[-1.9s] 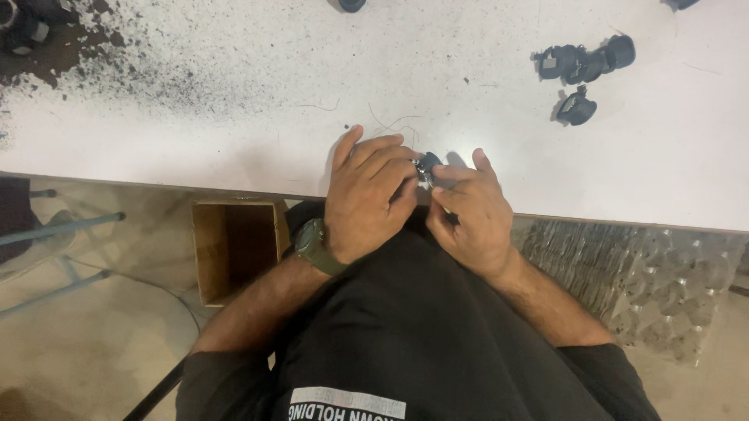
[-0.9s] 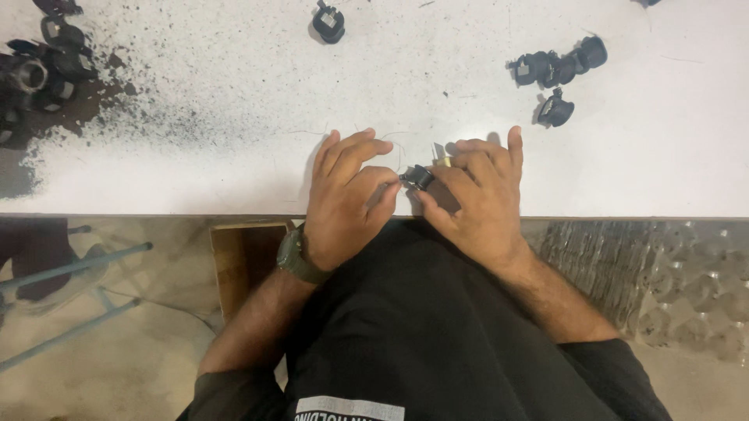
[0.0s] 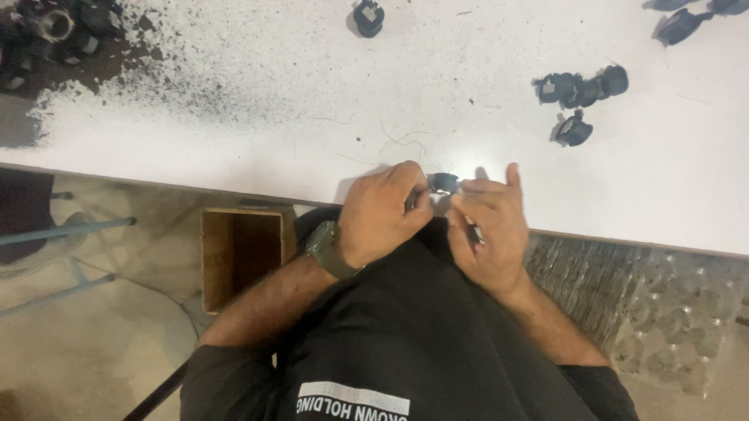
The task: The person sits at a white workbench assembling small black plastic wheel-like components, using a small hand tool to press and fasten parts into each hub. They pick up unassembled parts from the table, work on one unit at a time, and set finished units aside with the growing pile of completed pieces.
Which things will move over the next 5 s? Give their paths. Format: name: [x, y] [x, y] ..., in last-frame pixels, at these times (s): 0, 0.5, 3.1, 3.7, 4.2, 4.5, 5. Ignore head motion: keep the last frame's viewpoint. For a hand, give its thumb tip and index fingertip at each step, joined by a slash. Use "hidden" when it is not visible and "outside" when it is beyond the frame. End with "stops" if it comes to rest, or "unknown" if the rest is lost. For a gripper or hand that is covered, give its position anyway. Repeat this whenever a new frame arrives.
small blade tool with yellowish handle: [463, 194] hidden [374, 148] [415, 119] [516, 128] [531, 151] [475, 168]
black wheel-like part with metal hub: [56, 25] [56, 25] hidden [420, 80] [432, 93] [437, 120] [433, 172]
black wheel-like part with metal hub: [6, 58] [6, 58] [6, 58] [13, 39] [195, 34] stops
right hand: [450, 209]/[456, 198] [448, 209]/[450, 203] [377, 158]/[379, 152] [417, 132]/[423, 123] [514, 140]/[513, 139] [522, 159]/[537, 154] [469, 176]/[486, 164]

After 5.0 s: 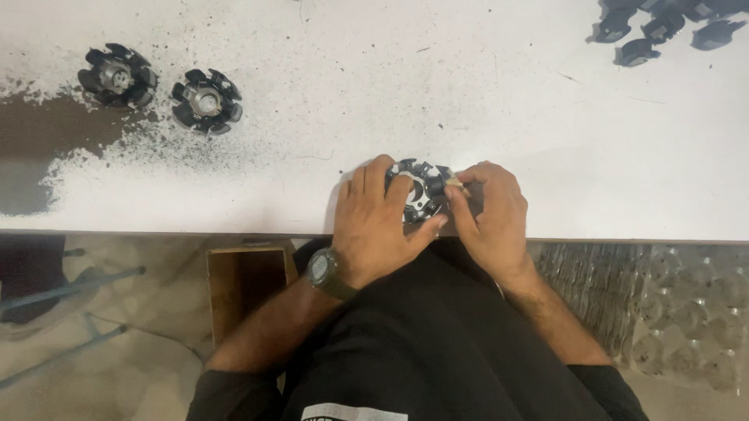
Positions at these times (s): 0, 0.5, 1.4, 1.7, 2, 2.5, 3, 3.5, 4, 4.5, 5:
small blade tool with yellowish handle: [455, 184] [452, 186] [451, 198] [449, 201] [447, 206] [443, 203] [444, 205] [447, 206] [445, 203] [446, 192] [449, 191]
left hand: [435, 223]/[406, 183] [419, 207]/[412, 192] [424, 200]/[415, 173] [419, 199]/[410, 188] [414, 203]/[409, 193] [413, 199]/[412, 188] [419, 202]/[416, 193] [417, 194]/[413, 186] [408, 190]/[400, 183] stops
right hand: [451, 191]/[464, 179] [440, 188]/[451, 175] [446, 200]/[458, 188] [442, 205]/[450, 193] [439, 209]/[445, 197] [438, 204]/[442, 194] [438, 207]/[444, 197] [439, 204]/[447, 195] [441, 204]/[445, 197] [438, 191]/[452, 186] [441, 190]/[454, 184]

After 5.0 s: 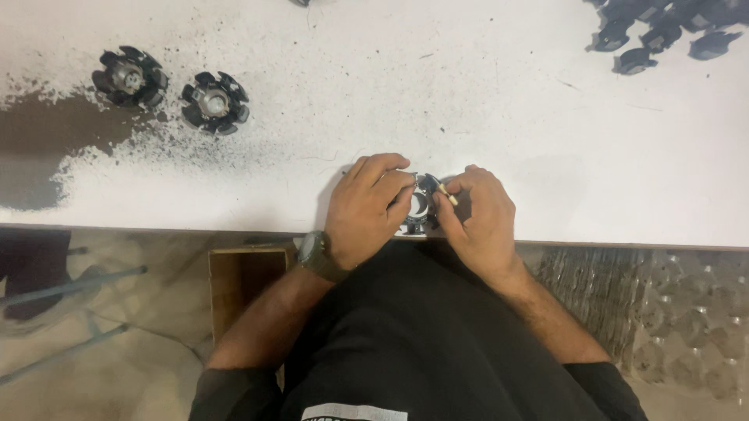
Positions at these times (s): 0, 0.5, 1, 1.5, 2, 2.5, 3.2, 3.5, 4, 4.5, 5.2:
small blade tool with yellowish handle: [447, 194] [447, 194] [445, 188] [445, 210] [443, 211] [438, 207] [539, 142] [545, 144] [494, 197] [441, 175] [445, 180]
black wheel-like part with metal hub: [415, 205] [416, 205] [415, 200] [419, 203] [417, 203] [417, 201] [531, 134] [540, 141] [547, 143] stops
black wheel-like part with metal hub: [214, 103] [214, 103] [214, 103] [214, 103] [214, 103] [214, 103] [213, 90] [304, 134] [413, 198] [415, 188] [410, 190]
left hand: [408, 191]/[407, 181] [409, 199]/[411, 186] [409, 185]/[408, 174] [407, 190]/[406, 179] [399, 199]/[402, 188] [399, 203]/[400, 190] [264, 95]/[162, 50] [316, 175]/[284, 77] [433, 228]/[404, 175] [431, 196]/[415, 184] [380, 212]/[376, 192]
right hand: [440, 194]/[452, 188] [437, 193]/[446, 186] [437, 188]/[445, 180] [434, 208]/[442, 198] [432, 207]/[438, 197] [430, 204]/[433, 193] [543, 143]/[556, 136] [537, 148]/[550, 140] [492, 203]/[508, 196] [436, 178]/[445, 163] [439, 185]/[451, 172]

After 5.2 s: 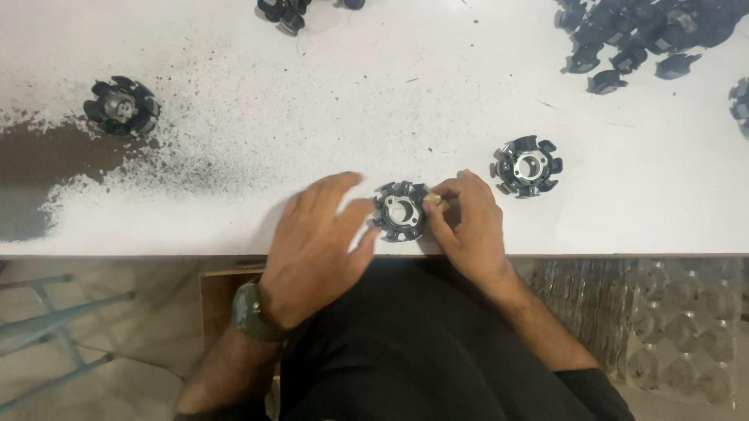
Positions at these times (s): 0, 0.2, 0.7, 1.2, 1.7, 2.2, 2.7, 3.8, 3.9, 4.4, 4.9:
small blade tool with yellowish handle: [434, 200] [452, 212] [463, 185] [442, 196] [429, 215] [426, 215] [426, 215] [426, 214] [426, 218] [423, 222] [419, 223]
left hand: [374, 233]/[369, 214] [409, 213]/[415, 189] [416, 212]/[431, 205] [356, 209]/[358, 188] [398, 220]/[393, 201] [397, 209]/[389, 197] [398, 207]/[390, 200] [396, 209]/[389, 203] [393, 213]/[388, 204] [395, 214]/[390, 204] [400, 220]/[394, 211]
right hand: [429, 205]/[440, 193] [446, 213]/[457, 199] [460, 192]/[474, 179] [437, 198]/[448, 185] [423, 218]/[432, 205] [421, 218]/[428, 204] [420, 216]/[426, 204] [419, 217]/[427, 205] [419, 220]/[427, 207] [418, 222]/[425, 211] [417, 224]/[420, 214]

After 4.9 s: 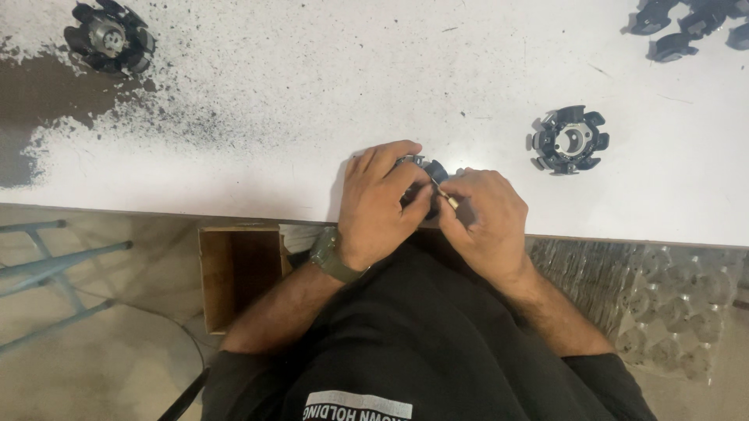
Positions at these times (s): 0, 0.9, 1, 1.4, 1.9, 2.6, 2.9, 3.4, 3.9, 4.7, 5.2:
small blade tool with yellowish handle: [446, 196] [442, 200] [441, 199] [446, 195] [451, 195] [450, 200] [454, 199] [453, 203] [451, 200] [454, 185] [450, 180]
left hand: [425, 191]/[419, 182] [415, 188]/[410, 176] [413, 184]/[410, 174] [411, 185]/[410, 173] [422, 181]/[414, 175] [414, 182]/[411, 175] [419, 185]/[415, 175] [421, 188]/[411, 183] [417, 184]/[415, 174] [373, 159]/[363, 153] [410, 174]/[409, 156]
right hand: [442, 198]/[448, 187] [434, 198]/[444, 188] [434, 198]/[443, 189] [438, 194]/[446, 183] [443, 195]/[451, 184] [441, 199]/[451, 190] [444, 198]/[454, 189] [442, 201]/[453, 193] [442, 199]/[450, 190] [444, 185]/[451, 175] [441, 177]/[449, 168]

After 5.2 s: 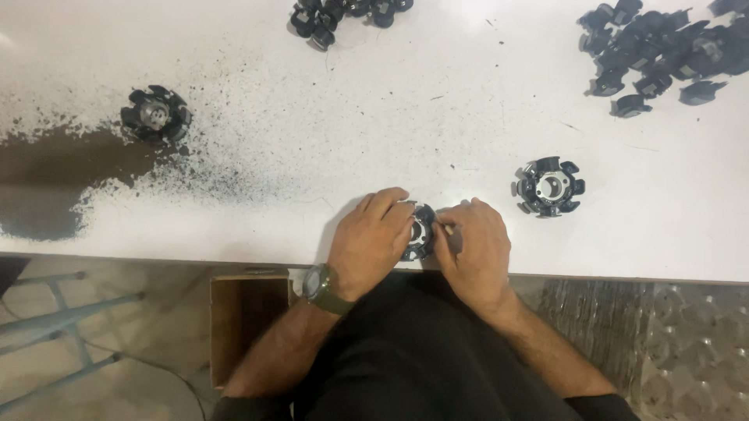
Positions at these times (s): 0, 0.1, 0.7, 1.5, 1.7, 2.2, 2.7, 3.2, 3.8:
small blade tool with yellowish handle: [445, 228] [445, 226] [446, 229] [448, 241] [443, 241] [445, 245] [444, 245] [442, 240] [529, 207]
black wheel-like part with metal hub: [411, 230] [410, 231] [411, 231] [421, 236] [420, 237] [422, 235] [423, 235] [425, 231] [507, 206]
left hand: [409, 223]/[407, 207] [405, 218]/[402, 208] [407, 219]/[405, 209] [413, 225]/[412, 214] [411, 227]/[410, 217] [411, 228]/[409, 219] [406, 234]/[407, 222] [411, 234]/[409, 220] [226, 178]/[213, 171]
right hand: [437, 225]/[443, 217] [436, 224]/[442, 217] [437, 225]/[444, 217] [439, 238]/[449, 232] [435, 241]/[443, 234] [435, 241]/[444, 236] [434, 242]/[443, 235] [432, 239]/[440, 231] [518, 208]/[531, 202]

